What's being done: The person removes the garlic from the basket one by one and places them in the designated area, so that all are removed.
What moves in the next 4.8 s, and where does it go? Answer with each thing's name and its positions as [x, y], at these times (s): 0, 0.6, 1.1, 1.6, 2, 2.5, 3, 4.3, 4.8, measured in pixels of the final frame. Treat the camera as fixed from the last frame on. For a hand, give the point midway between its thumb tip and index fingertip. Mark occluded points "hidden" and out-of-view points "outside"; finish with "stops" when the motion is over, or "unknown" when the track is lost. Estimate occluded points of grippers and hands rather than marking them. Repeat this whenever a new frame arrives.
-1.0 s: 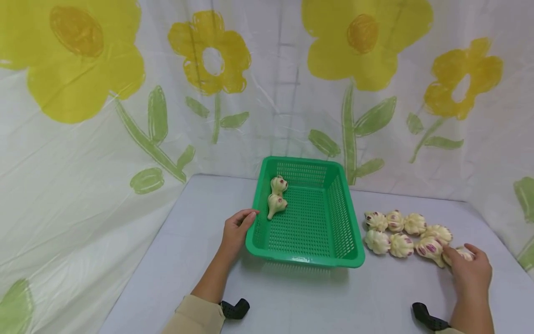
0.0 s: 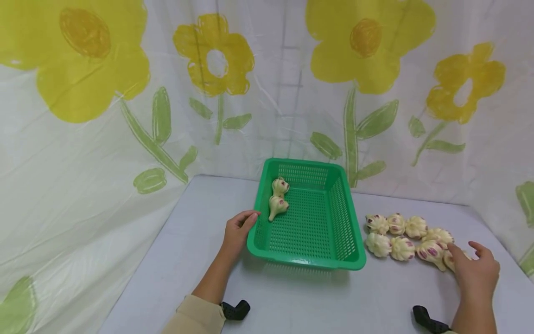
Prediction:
right hand: [461, 243] [423, 214] [351, 220] [326, 236] [319, 224] [285, 171] [268, 176] [273, 202] [272, 201]

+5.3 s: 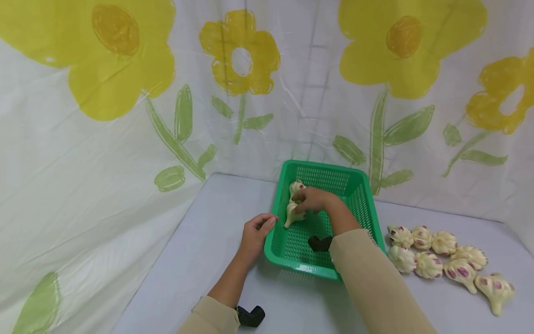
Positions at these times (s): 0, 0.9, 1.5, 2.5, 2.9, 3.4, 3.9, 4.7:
white garlic bulb with purple marks: [295, 212] [297, 208] [300, 189] [399, 208] [437, 242] [431, 270] [422, 280] [418, 282]
right hand: [288, 207] [289, 208] [291, 188] [391, 204] [431, 238] [422, 267] [412, 278] [411, 280]

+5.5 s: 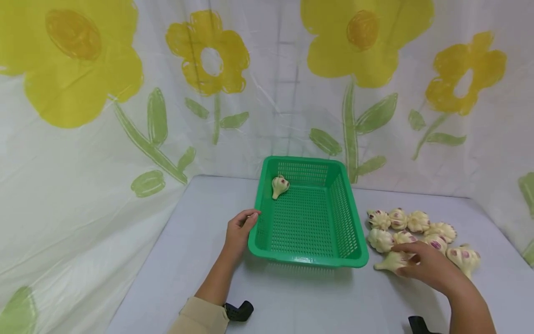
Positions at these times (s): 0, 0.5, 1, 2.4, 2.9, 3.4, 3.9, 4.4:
white garlic bulb with purple marks: [279, 186] [279, 186] [279, 186] [279, 186] [279, 186] [278, 185] [278, 196] [279, 202]
right hand: [390, 261] [394, 259] [395, 255] [301, 149] [281, 162] [273, 179] [275, 184] [274, 192]

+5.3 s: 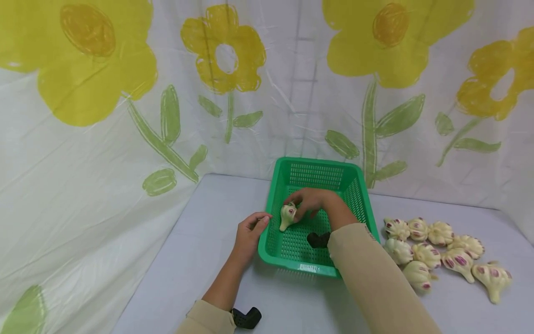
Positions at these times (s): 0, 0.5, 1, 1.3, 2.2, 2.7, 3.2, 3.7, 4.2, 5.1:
white garlic bulb with purple marks: [289, 214] [288, 215] [288, 215] [288, 215] [312, 186] [371, 198] [448, 240] [465, 271] [456, 277] hidden
right hand: [285, 213] [285, 214] [284, 215] [285, 217] [306, 188] [367, 198] [442, 237] [461, 265] [449, 272] unknown

